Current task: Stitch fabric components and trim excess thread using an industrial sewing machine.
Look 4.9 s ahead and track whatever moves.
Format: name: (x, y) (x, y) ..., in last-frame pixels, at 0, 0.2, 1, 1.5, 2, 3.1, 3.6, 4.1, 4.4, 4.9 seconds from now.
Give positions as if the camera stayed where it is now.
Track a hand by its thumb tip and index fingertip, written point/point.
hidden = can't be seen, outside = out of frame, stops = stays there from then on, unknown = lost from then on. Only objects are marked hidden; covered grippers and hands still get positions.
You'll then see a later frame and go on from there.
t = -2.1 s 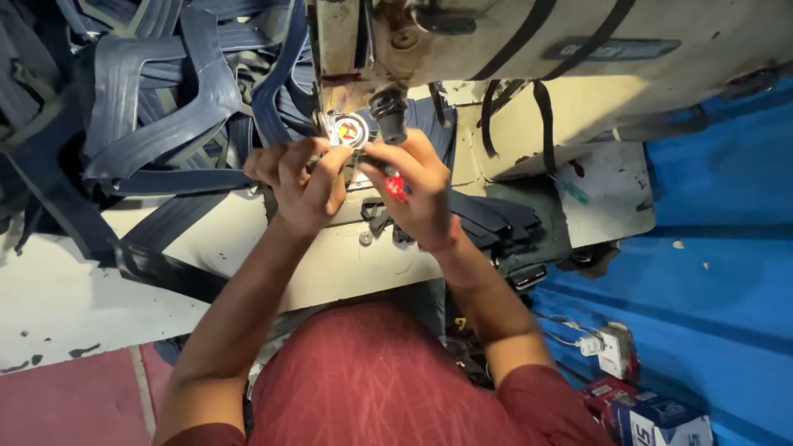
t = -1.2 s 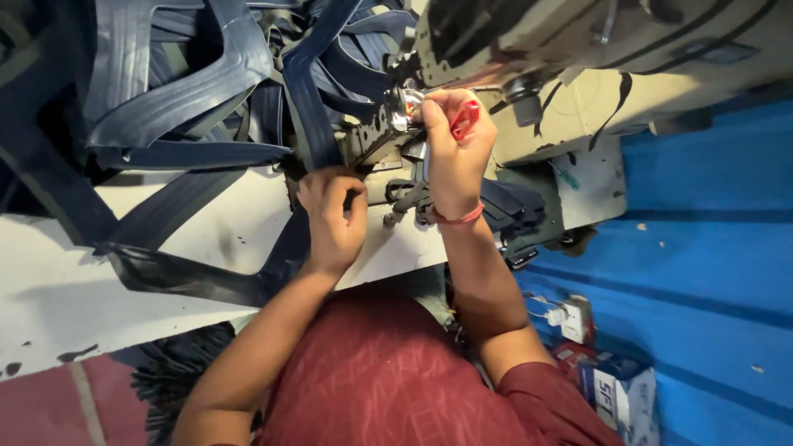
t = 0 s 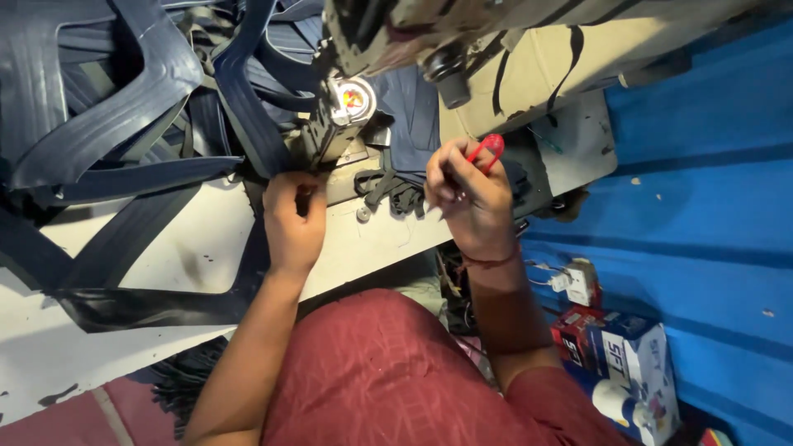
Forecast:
red thread snips: (477, 159) (460, 214) (389, 177) (388, 183) stops
left hand: (319, 187)/(312, 184) (323, 184)/(314, 179) (345, 139)/(307, 101) (317, 82)/(306, 67) (334, 133)/(328, 132) (338, 115)/(335, 120) (347, 148)/(342, 149) (349, 199)/(345, 202) (352, 213)/(345, 215) (321, 258)/(318, 249)
right hand: (459, 150)/(445, 166) (455, 213)/(459, 210) (389, 201)/(386, 181) (386, 184)/(389, 169) (416, 193)/(417, 183) (748, 76)/(743, 56) unknown

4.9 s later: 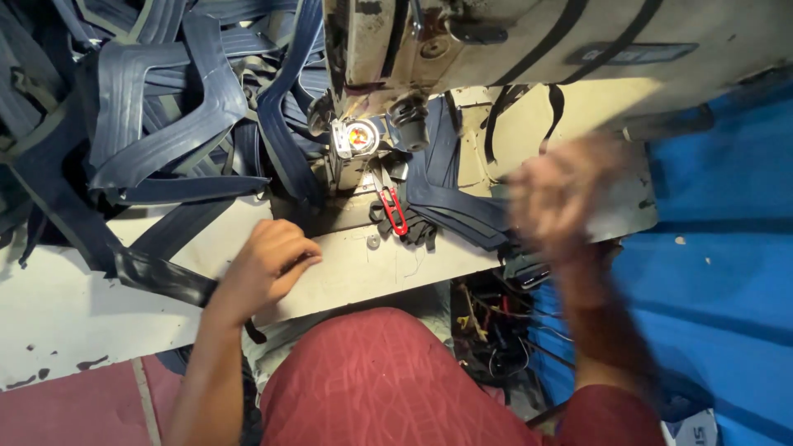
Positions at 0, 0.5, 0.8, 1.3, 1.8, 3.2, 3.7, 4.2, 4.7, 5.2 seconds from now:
red thread snips: (392, 204) (392, 204) (392, 204) (392, 204) (392, 204) (423, 130) (421, 114) (428, 122) (424, 117) (418, 128)
left hand: (314, 264)/(311, 256) (299, 232)/(294, 227) (350, 254)/(347, 247) (348, 252)/(346, 245) (348, 252)/(346, 244) (364, 240)/(361, 232) (352, 255)/(351, 248) stops
right hand: (554, 158)/(576, 133) (364, 244)/(356, 229) (359, 162)/(360, 147) (350, 151)/(357, 149) (385, 156)/(383, 155) (421, 138)/(416, 121) (415, 115)/(407, 114) (423, 130)/(420, 121) (420, 119)/(414, 113) (412, 140)/(411, 134)

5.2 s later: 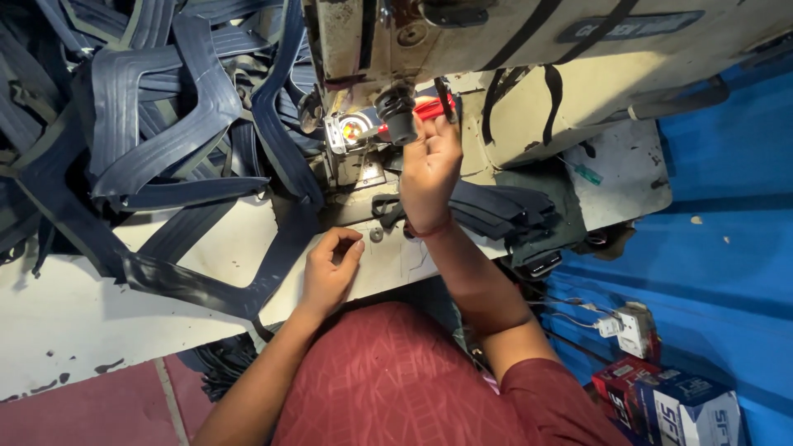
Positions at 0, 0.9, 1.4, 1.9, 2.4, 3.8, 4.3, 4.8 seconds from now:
red thread snips: (421, 113) (428, 101) (423, 109) (426, 100) (444, 115) (402, 224) stops
small metal bobbin: (375, 235) (375, 235) (375, 235) (375, 235) (375, 235) (382, 211) (384, 221) (383, 159)
left hand: (362, 245)/(360, 240) (362, 245)/(360, 239) (362, 245)/(359, 239) (363, 244)/(362, 238) (363, 245)/(361, 240) (339, 222)/(335, 219) (223, 222)/(235, 228) (199, 241)/(209, 236)
right hand: (416, 126)/(415, 119) (421, 106)/(413, 98) (419, 122)/(421, 100) (425, 105)/(416, 99) (443, 124)/(438, 113) (385, 219)/(376, 188) (387, 231)/(387, 187) (387, 172)/(384, 119)

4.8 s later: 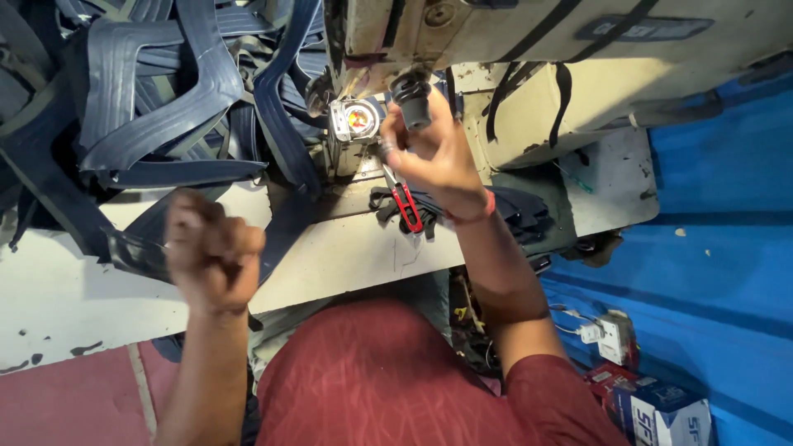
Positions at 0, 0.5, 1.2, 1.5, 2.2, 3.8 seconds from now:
small metal bobbin: (387, 149) (360, 110) (365, 116) stops
left hand: (195, 220)/(205, 216) (372, 244)/(376, 247) (364, 190)/(361, 169) (346, 188)/(334, 190) (344, 143)/(316, 176) (355, 140)/(343, 141)
right hand: (390, 162)/(391, 109) (362, 105)/(373, 100) (398, 169)/(397, 175) (434, 197)/(426, 202) (377, 179)/(392, 198) unknown

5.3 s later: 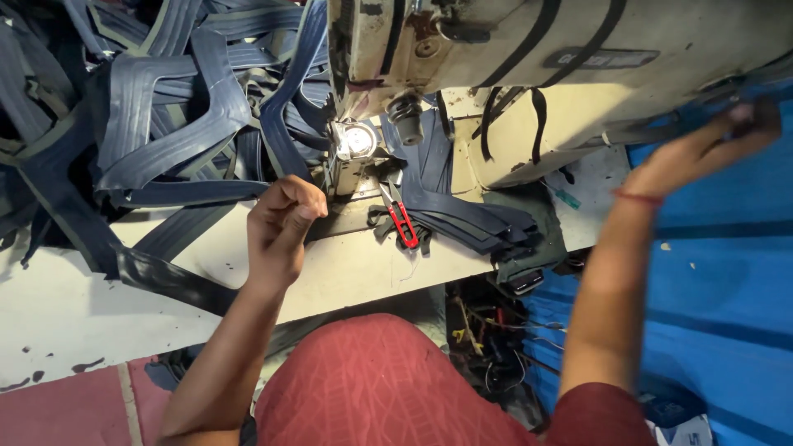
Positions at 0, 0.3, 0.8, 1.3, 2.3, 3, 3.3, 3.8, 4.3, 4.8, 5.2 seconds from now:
red thread snips: (400, 219) (400, 219) (400, 219) (400, 219) (400, 219) (396, 205) (394, 201) (512, 227) (536, 205) stops
shiny metal bobbin cover plate: (393, 175) (393, 175) (393, 175) (385, 162) (368, 133) (342, 134) (353, 138) stops
V-shaped navy fabric piece: (223, 301) (223, 301) (223, 301) (223, 301) (223, 301) (223, 301) (223, 301) (223, 301) (223, 301) (202, 273) (304, 208)
left hand: (314, 207)/(309, 208) (332, 220)/(328, 222) (324, 197)/(326, 200) (334, 211)/(334, 203) (340, 232)/(343, 230) (352, 234)/(355, 231) (341, 235)/(343, 233) (346, 237)/(348, 234) (371, 239)/(373, 233) (284, 260)/(259, 242) (289, 155)/(284, 157)
right hand: (715, 124)/(755, 101) (407, 161)/(409, 143) (338, 229)/(338, 218) (391, 171)/(397, 167) (381, 123)/(386, 130) (364, 115)/(357, 109) (383, 237)/(387, 214) (523, 243)/(522, 241) (435, 216)/(434, 204) (375, 200)/(363, 200) (388, 187)/(375, 186)

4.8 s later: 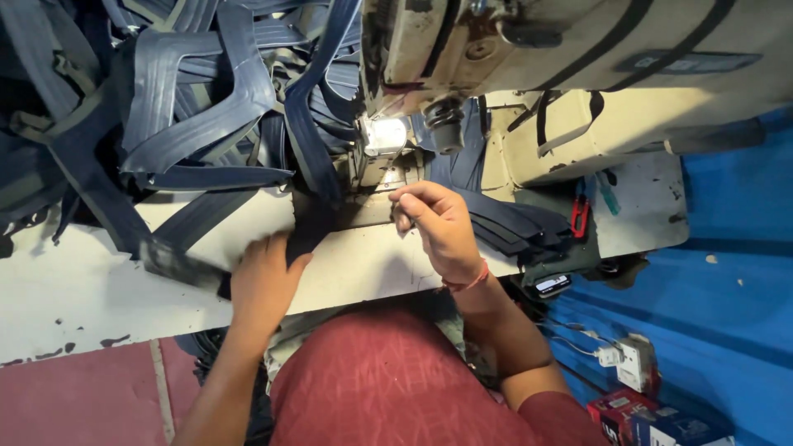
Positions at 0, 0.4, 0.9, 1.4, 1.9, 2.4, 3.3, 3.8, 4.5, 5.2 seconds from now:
V-shaped navy fabric piece: (227, 284) (353, 234) (383, 264) (303, 276) (357, 264) (361, 218) (319, 110) (304, 151) (331, 236) (366, 230)
left hand: (309, 253)/(284, 234) (319, 150)/(313, 151) (357, 181)/(359, 168) (296, 185)/(304, 169) (226, 154)/(326, 161) (184, 177)/(277, 124) (328, 116)/(344, 106) (320, 151)/(317, 133) (366, 253)/(360, 245) (346, 186)/(356, 185)
right hand: (406, 201)/(393, 200) (421, 189)/(408, 186) (437, 177)/(426, 175) (432, 178)/(420, 178) (412, 189)/(400, 191) (414, 179)/(407, 176) (428, 173)/(419, 173) (452, 156)/(437, 154) (394, 176)/(401, 184) (409, 157)/(416, 121)

